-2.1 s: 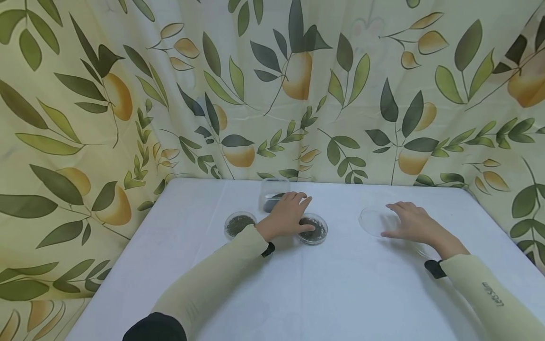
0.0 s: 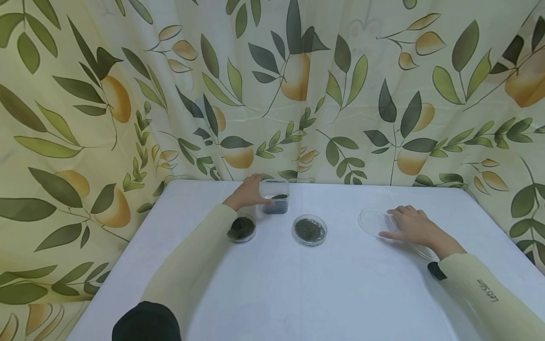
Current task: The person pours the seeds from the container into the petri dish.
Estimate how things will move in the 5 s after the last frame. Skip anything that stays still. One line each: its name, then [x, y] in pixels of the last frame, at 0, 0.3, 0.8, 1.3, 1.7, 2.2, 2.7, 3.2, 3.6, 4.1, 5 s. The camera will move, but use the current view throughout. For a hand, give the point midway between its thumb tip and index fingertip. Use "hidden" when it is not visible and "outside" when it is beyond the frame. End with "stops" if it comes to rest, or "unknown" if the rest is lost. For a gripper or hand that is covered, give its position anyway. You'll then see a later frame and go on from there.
clear square plastic seed container: [275, 197] [275, 198] [275, 197] [275, 197] [278, 197] [284, 197] [292, 192] [306, 187] [320, 188] [330, 188] [345, 192]
left hand: [281, 189] [278, 188] [278, 192] [279, 195] [283, 194] [289, 192] [297, 187] [312, 184] [328, 184] [336, 186] [350, 191]

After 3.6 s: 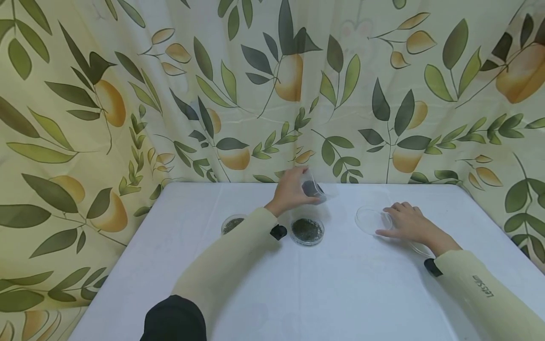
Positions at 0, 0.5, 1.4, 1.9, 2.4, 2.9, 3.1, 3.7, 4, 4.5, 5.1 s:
clear square plastic seed container: [315, 188] [324, 187] [339, 191] [348, 193] [352, 194] [354, 194] [356, 194] [359, 195] [362, 198] stops
left hand: [323, 184] [332, 185] [346, 190] [354, 192] [359, 193] [362, 193] [363, 192] [366, 192] stops

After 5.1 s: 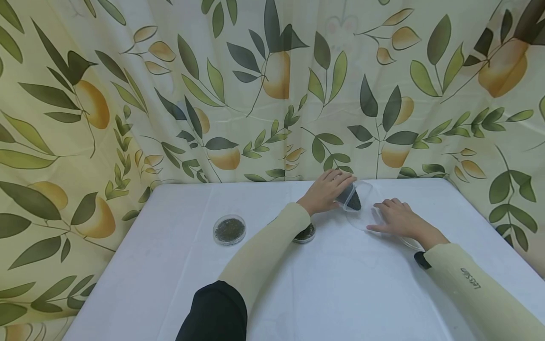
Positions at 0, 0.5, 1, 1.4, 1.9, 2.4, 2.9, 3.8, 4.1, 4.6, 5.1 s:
clear square plastic seed container: [354, 196] [355, 195] [355, 194] [356, 193] [356, 193] [360, 191] [356, 190] [350, 192] [350, 193] [346, 191] [339, 190]

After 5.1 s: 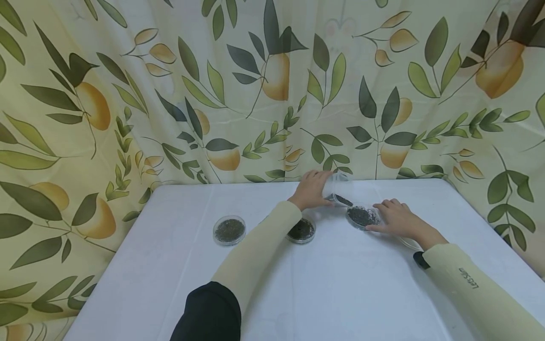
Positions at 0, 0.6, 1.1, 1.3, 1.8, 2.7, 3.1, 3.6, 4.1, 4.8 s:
clear square plastic seed container: [338, 190] [326, 190] [317, 192] [314, 194] [311, 194] stops
left hand: [342, 189] [331, 187] [319, 188] [316, 189] [312, 188] [341, 184] [362, 194] [371, 210] [367, 214] [365, 216]

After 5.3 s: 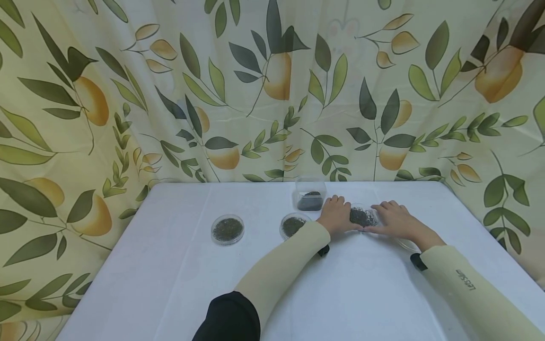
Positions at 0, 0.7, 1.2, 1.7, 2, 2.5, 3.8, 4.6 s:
clear round petri dish lid: [409, 239] [409, 239] [409, 239] [409, 233] [410, 235] [407, 233] [396, 222] [394, 217]
right hand: [377, 218] [388, 219] [403, 227] [415, 234] [420, 237] [419, 234] [407, 221] [405, 218]

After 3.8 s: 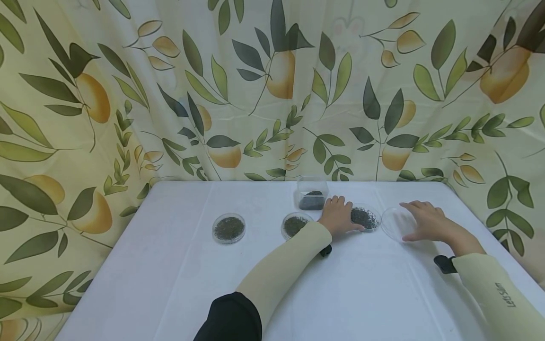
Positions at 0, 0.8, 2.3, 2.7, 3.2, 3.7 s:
clear round petri dish lid: [399, 223] [397, 218] [372, 206] [365, 211] stops
right hand: [410, 222] [407, 218] [383, 206] [373, 209] [366, 211] [368, 213]

